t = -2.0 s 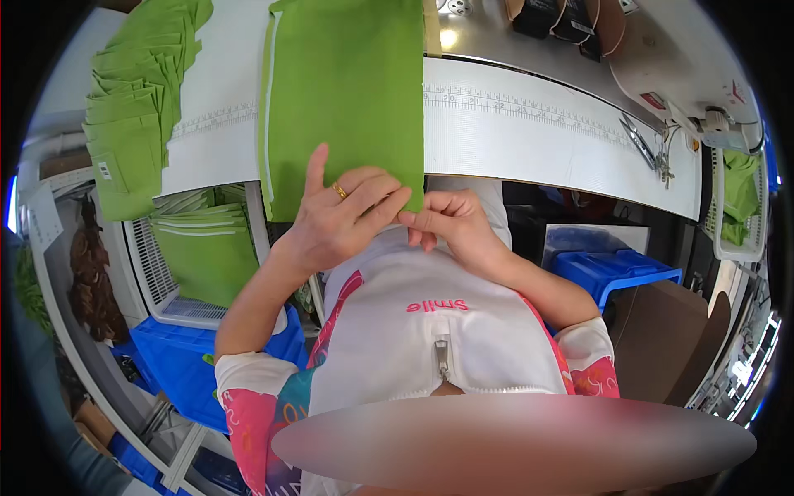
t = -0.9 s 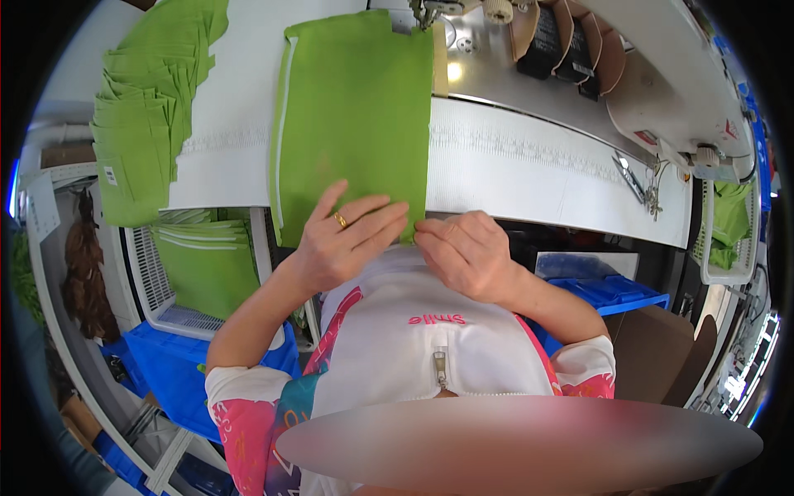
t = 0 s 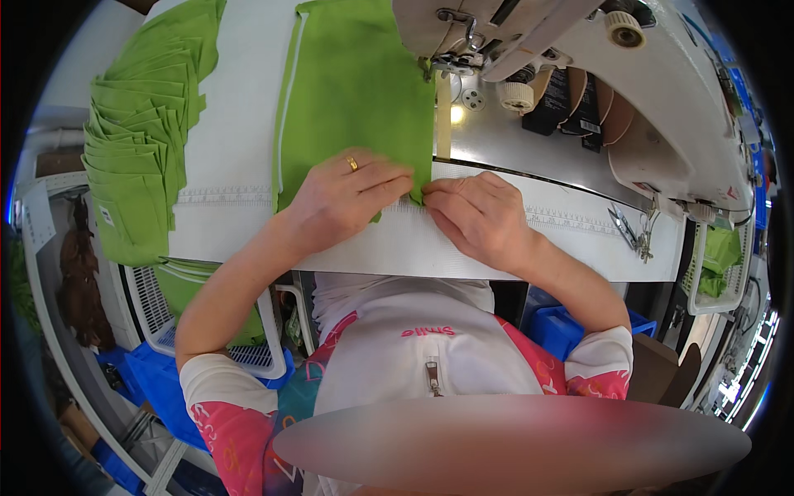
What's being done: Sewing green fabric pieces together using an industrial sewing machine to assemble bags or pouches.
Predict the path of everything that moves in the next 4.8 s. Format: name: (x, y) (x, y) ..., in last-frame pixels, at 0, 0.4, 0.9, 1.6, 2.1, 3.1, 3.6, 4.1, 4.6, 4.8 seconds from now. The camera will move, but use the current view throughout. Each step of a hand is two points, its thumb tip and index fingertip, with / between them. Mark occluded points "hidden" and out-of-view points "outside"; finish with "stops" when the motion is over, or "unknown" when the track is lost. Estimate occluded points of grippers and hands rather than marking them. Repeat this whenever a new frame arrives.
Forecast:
green fabric pouch with white trim: (356, 99) (354, 67) (344, 33) (344, 48) (319, 174) (326, 142) (329, 120) (317, 107) (311, 113) (307, 113)
left hand: (384, 196)/(402, 181) (384, 147)/(407, 131) (389, 99)/(413, 93) (331, 26)/(324, 6) (395, 115)/(387, 86) (415, 105)/(400, 90) (431, 84)/(407, 66) (394, 178)/(404, 147) (390, 162)/(398, 148) (389, 168)/(401, 146)
right hand: (437, 210)/(436, 202) (440, 160)/(439, 154) (444, 124)/(432, 106) (473, 139)/(466, 116) (442, 183)/(435, 157) (432, 165)/(435, 124) (434, 142)/(434, 105) (472, 190)/(468, 161) (420, 171)/(394, 157) (422, 175)/(396, 166)

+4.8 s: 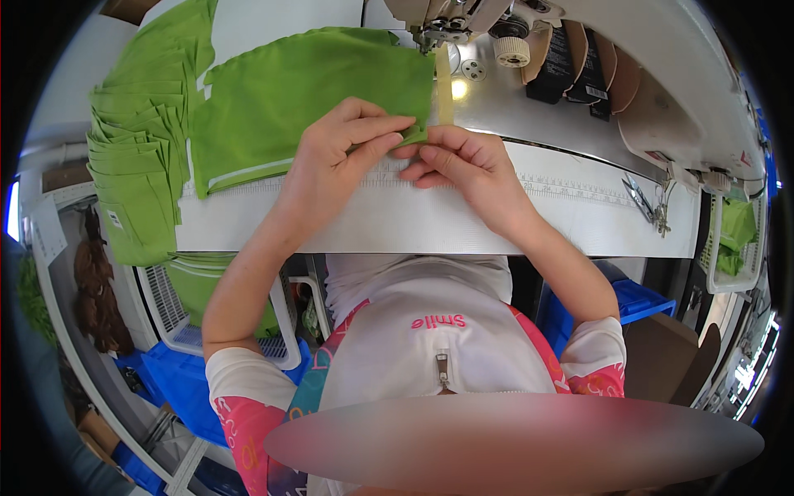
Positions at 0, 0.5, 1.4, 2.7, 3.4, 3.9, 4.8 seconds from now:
green fabric pouch with white trim: (304, 94) (308, 95) (302, 100) (289, 57) (288, 57) (285, 57) (285, 45)
left hand: (391, 142)/(402, 119) (392, 161)/(411, 144) (392, 154)/(414, 146) (409, 71)/(416, 64) (400, 76)/(417, 65) (397, 69)/(415, 55) (393, 61)/(409, 52)
right hand: (426, 147)/(399, 141) (428, 157)/(403, 156) (438, 139)/(420, 164) (455, 91)/(445, 68) (464, 80)/(433, 66) (461, 76)/(436, 55) (461, 78)/(456, 65)

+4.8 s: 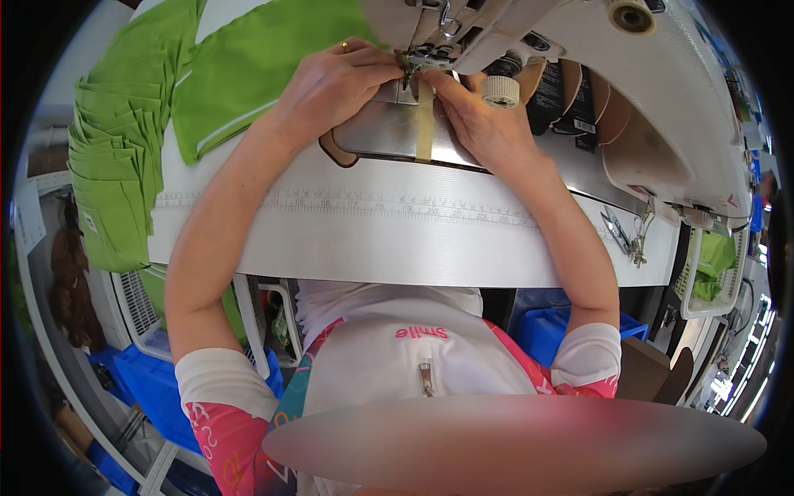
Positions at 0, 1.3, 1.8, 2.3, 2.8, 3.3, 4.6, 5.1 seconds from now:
green fabric pouch with white trim: (267, 56) (293, 226) (312, 220) (292, 186) (318, 162) (317, 169) (336, 248) (314, 244)
left hand: (376, 81)/(393, 72) (328, 262)/(292, 177) (348, 258)/(325, 179) (382, 220)/(360, 195) (378, 227)/(363, 196) (329, 203)/(324, 187) (328, 212)/(326, 195) (288, 205)/(293, 194)
right hand: (444, 103)/(441, 89) (337, 171)/(344, 144) (384, 183)/(385, 187) (374, 202)/(372, 185) (376, 214)/(370, 197) (429, 229)/(432, 234) (410, 240)/(418, 213) (392, 248)/(386, 232)

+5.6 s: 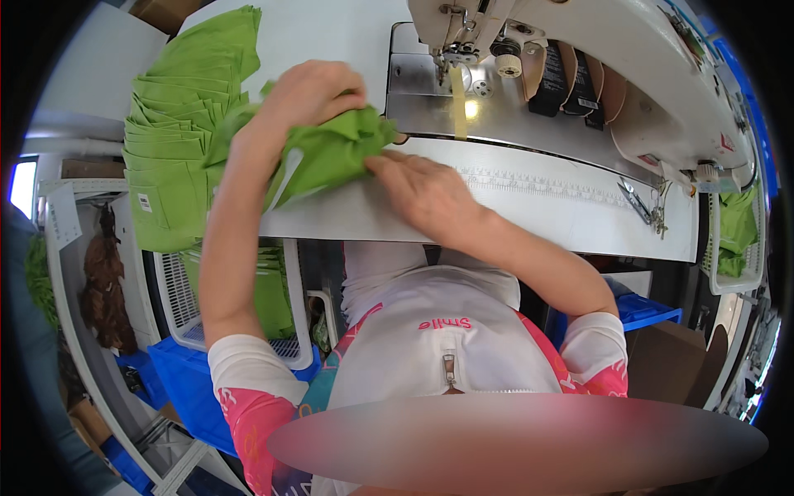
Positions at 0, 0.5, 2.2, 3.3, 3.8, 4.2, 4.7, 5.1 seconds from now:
green fabric pouch with white trim: (323, 149) (388, 112) (366, 48) (411, 146) (372, 145) (371, 201) (395, 202) (395, 195)
left hand: (357, 99)/(353, 93) (444, 81)/(436, 66) outside (454, 220)/(443, 199) (354, 162)/(350, 159) (371, 168)/(367, 153) (401, 172)/(383, 163) (387, 168)/(379, 159)
right hand: (392, 183)/(374, 162) (464, 146)/(456, 128) (487, 126)/(471, 104) (459, 202)/(455, 206) (456, 150)/(468, 158) (446, 177)/(433, 158) (437, 206)/(459, 197) (461, 178)/(460, 151)

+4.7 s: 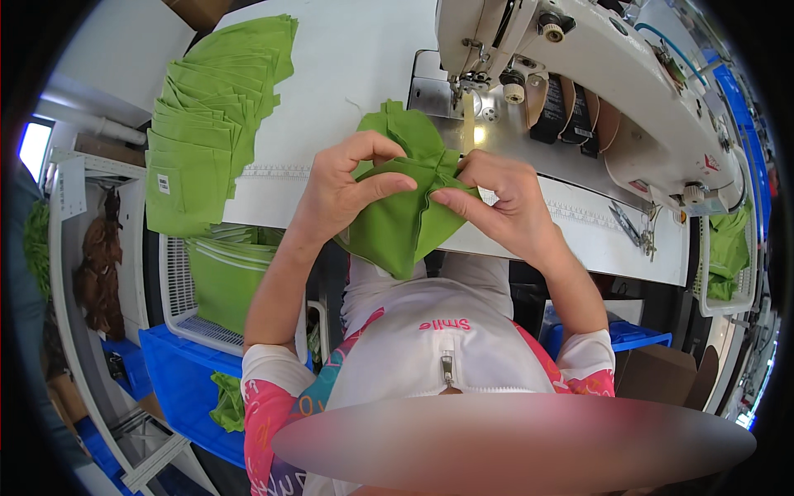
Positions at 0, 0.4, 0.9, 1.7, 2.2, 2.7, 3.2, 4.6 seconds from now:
green fabric pouch with white trim: (403, 205) (403, 199) (392, 195) (397, 129) (411, 109) (408, 106) (408, 81) (341, 166)
left hand: (411, 178)/(395, 169) (398, 174)/(392, 166) (364, 172)/(366, 164) (440, 110)/(435, 101) (449, 100)/(446, 81) (450, 94)/(446, 72) (451, 63)/(456, 51) (313, 158)/(312, 149)
right hand: (440, 210)/(460, 204) (462, 185)/(463, 162) (457, 184)/(451, 175) (461, 179)/(456, 157) (466, 161)/(459, 141) (464, 157)/(458, 142) (469, 143)/(461, 126) (383, 167)/(382, 152)

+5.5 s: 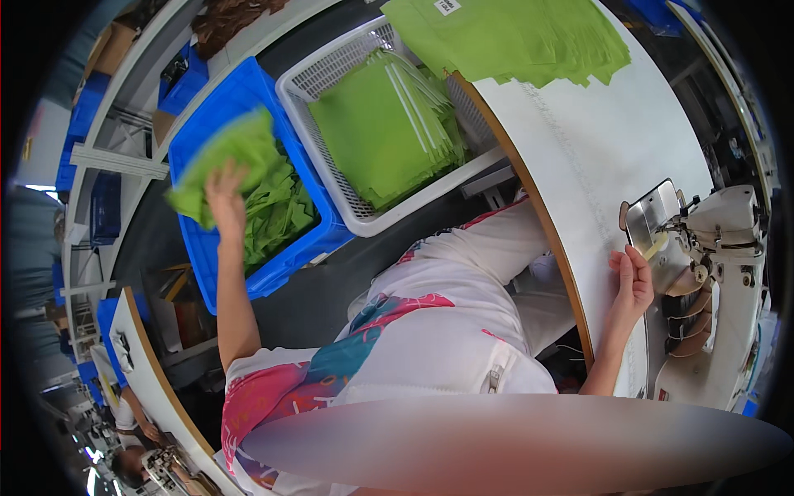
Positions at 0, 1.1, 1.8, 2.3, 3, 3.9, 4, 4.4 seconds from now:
green fabric pouch with white trim: (226, 161) (264, 182) stops
green fabric panel with white logo label: (465, 27) (462, 27) (477, 51) (530, 128) (643, 278) (615, 300) stops
green fabric panel with white stripe: (370, 130) (369, 114) (376, 111) (421, 130) (627, 236) (611, 282) stops
left hand: (237, 194)/(245, 170) (416, 148)/(425, 144) (426, 147)/(432, 146) (433, 111)/(443, 100) (630, 248)/(641, 243) (620, 254)/(622, 261) (618, 253)/(618, 262) (604, 278)/(615, 267)
right hand: (630, 258)/(628, 247) (528, 74)/(532, 84) (534, 71)/(539, 69) (611, 170)/(608, 161) (666, 270)/(663, 258) (620, 291)/(621, 282) (622, 292)/(623, 284) (623, 298)/(629, 284)

